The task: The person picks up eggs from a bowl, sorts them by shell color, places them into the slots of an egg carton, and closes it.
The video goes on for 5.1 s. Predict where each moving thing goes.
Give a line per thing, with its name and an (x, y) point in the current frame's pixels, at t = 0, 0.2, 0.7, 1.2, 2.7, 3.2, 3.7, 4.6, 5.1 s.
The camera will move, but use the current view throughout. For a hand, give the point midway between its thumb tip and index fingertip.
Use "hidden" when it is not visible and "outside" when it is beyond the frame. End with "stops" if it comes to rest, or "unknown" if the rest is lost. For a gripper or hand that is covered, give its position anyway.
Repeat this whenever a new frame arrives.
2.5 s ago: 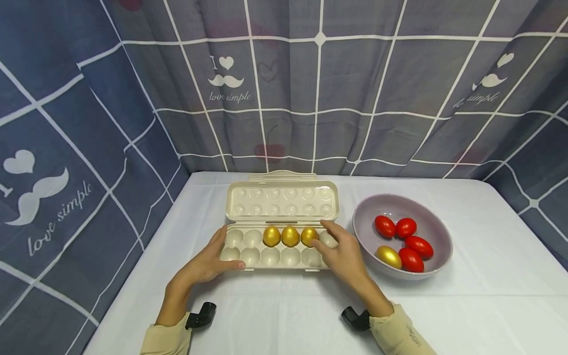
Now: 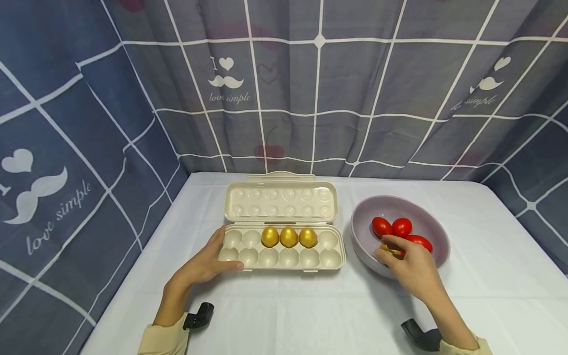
gold egg: (390, 252) (390, 249) (382, 250) (378, 248) (370, 244) (371, 240) (375, 231) (380, 229) (376, 226)
right hand: (378, 246) (382, 244) (380, 242) (379, 245) (365, 246) (369, 240) (373, 232) (380, 233) (375, 229)

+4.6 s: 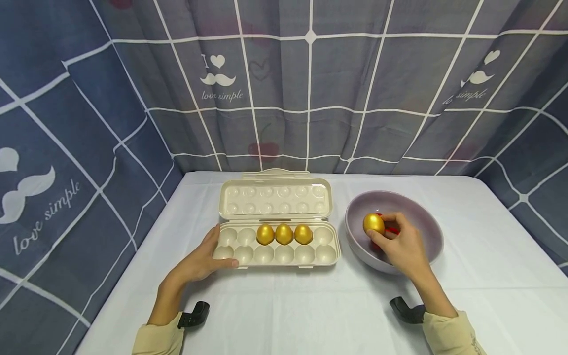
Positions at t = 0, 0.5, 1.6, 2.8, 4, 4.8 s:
gold egg: (374, 224) (369, 221) (331, 231) (322, 234) stops
right hand: (374, 228) (368, 224) (327, 232) (321, 233) (318, 230) (316, 230)

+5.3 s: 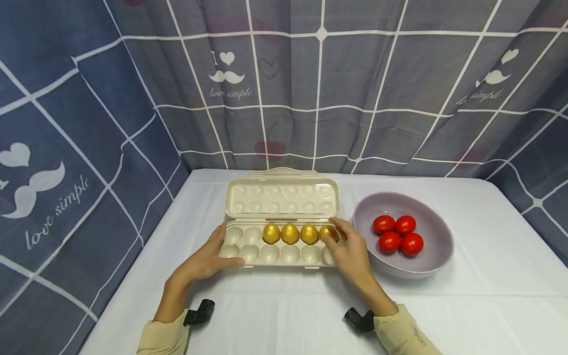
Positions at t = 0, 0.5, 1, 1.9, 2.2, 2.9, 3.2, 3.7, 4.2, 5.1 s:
red egg: (389, 243) (389, 243) (389, 243) (389, 243) (389, 243) (386, 241) (384, 238) (385, 239) (383, 236) (379, 227)
right hand: (325, 230) (331, 230) (361, 231) (397, 231) (393, 232) (380, 237) (378, 240) (379, 240) (378, 236) (376, 227)

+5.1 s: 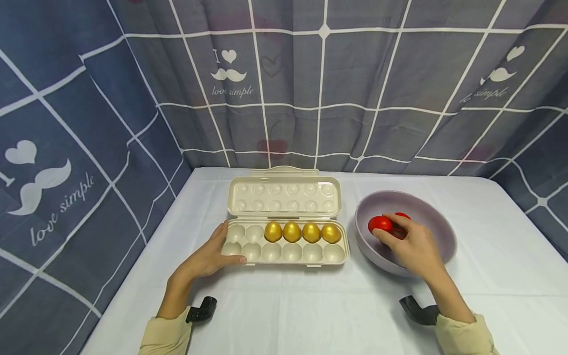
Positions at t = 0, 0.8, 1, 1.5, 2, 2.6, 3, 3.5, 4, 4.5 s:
red egg: (381, 226) (367, 230) (356, 233) (331, 243) (302, 249) (278, 249) (273, 251) stops
right hand: (378, 225) (362, 230) (353, 234) (326, 244) (296, 253) (272, 250) (268, 251) (268, 251) (272, 247) (285, 239)

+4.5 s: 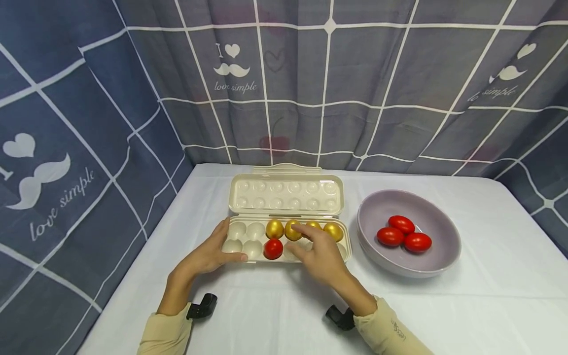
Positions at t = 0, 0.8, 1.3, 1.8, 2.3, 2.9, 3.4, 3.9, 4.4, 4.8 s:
right hand: (287, 238) (332, 217) (353, 220) (373, 224) (382, 225) (383, 229) (385, 233) (382, 240) (383, 238) (385, 232)

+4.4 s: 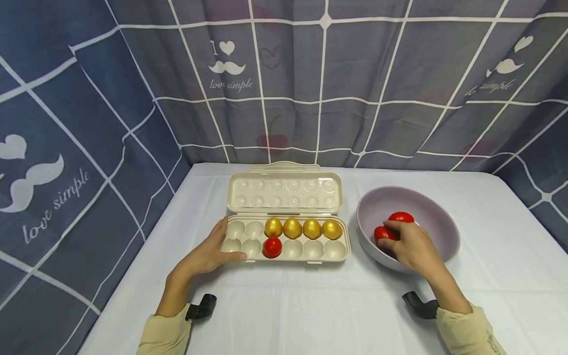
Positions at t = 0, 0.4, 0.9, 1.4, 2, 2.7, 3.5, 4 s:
red egg: (385, 236) (384, 229) (386, 224) (387, 220) (370, 219) (341, 229) (318, 240) (308, 241)
right hand: (382, 235) (384, 229) (385, 225) (389, 219) (371, 218) (340, 231) (316, 243) (305, 244)

